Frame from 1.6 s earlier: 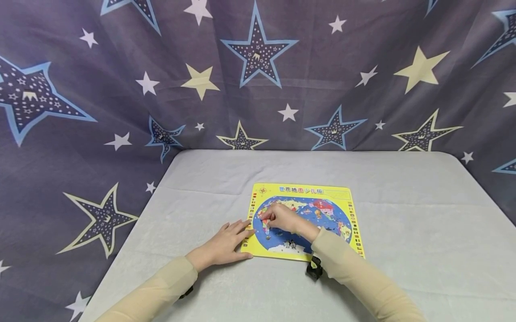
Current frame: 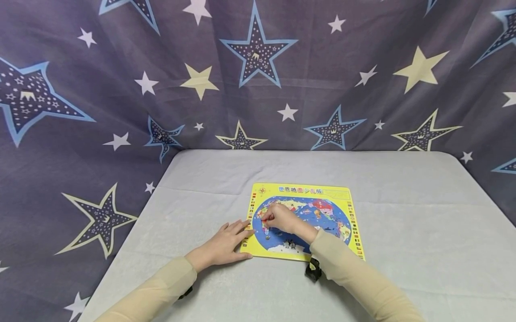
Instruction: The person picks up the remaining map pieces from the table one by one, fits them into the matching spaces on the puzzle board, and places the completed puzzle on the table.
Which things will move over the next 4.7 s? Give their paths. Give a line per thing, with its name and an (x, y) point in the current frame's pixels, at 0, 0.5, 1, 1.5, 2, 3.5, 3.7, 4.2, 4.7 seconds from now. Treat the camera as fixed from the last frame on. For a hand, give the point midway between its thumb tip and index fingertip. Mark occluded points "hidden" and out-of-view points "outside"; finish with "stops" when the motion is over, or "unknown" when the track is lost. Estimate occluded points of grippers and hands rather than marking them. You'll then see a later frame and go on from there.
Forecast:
right hand: (257, 221) (258, 221) (257, 224) (253, 228) (254, 229) stops

